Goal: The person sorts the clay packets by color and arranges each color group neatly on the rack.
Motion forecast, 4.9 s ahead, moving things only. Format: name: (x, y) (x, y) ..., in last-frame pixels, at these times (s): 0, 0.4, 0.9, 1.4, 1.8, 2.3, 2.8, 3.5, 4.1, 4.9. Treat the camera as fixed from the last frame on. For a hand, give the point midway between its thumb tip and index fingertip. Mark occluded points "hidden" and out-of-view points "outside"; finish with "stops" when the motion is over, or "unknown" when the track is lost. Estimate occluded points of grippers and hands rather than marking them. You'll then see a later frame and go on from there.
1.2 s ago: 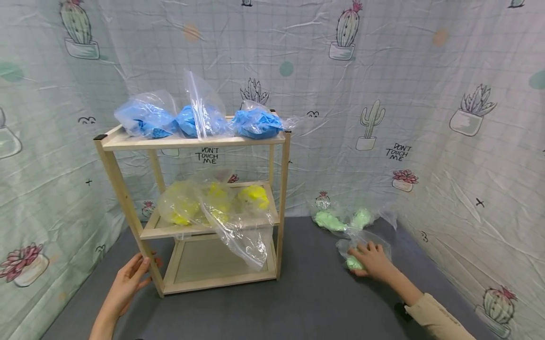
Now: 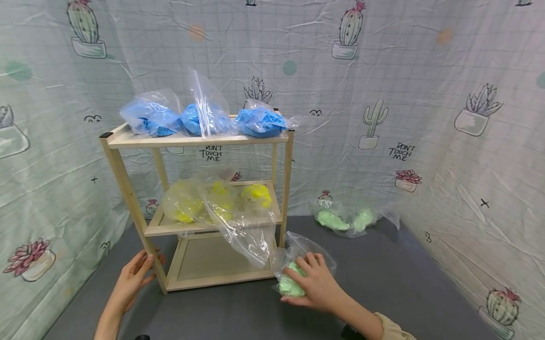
bag of green clay: (295, 277) (266, 281) (231, 273) (230, 269) (233, 270) (233, 269) (222, 267) (201, 259) stops
right hand: (279, 287) (250, 294) (223, 284) (227, 282) (233, 280) (237, 280) (223, 277) (200, 270) (216, 270) (307, 252)

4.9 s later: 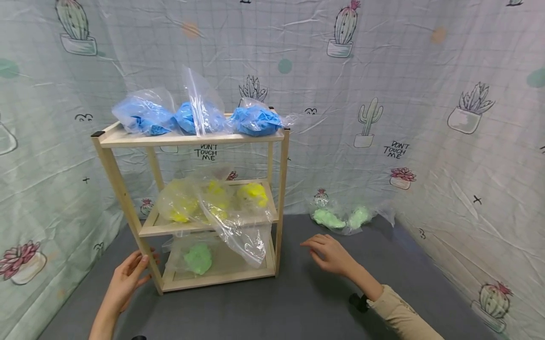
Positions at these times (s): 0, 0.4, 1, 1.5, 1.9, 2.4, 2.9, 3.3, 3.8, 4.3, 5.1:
bag of green clay: (328, 218) (328, 218) (328, 218) (326, 218) (326, 219) (324, 222) (324, 226) (325, 230) (325, 240) (312, 258) (262, 275)
right hand: (303, 250) (328, 229) (328, 214) (324, 223) (323, 225) (324, 228) (325, 233) (327, 236) (329, 248) (322, 268) (269, 291)

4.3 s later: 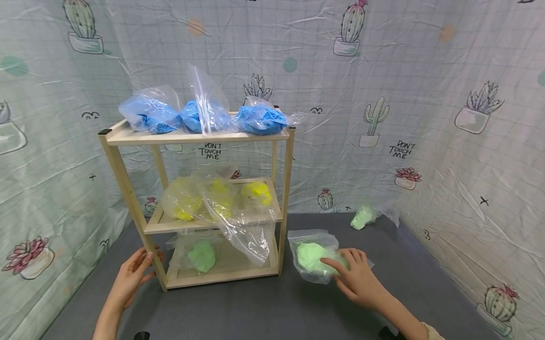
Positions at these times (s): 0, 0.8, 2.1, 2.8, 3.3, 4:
bag of green clay: (317, 258) (266, 274) (236, 256) (238, 260) (233, 256) (229, 251)
right hand: (326, 268) (272, 290) (227, 268) (244, 282) (233, 283) (228, 279)

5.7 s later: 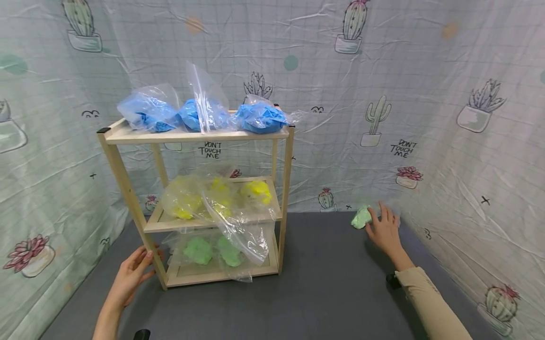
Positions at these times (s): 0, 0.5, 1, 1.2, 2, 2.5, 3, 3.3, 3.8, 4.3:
bag of green clay: (364, 216) (364, 216) (363, 217) (364, 215) (363, 214) (359, 220) (352, 230) (347, 238) (324, 258) (289, 266)
right hand: (367, 217) (367, 210) (353, 222) (352, 224) (355, 227) (357, 231) (351, 239) (349, 251) (332, 275) (296, 286)

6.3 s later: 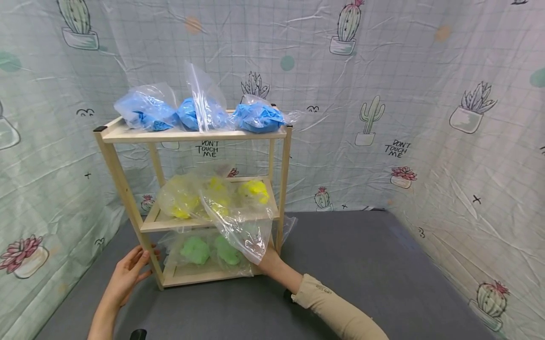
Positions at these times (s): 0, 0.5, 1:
right hand: (240, 246) (243, 253) (263, 266)

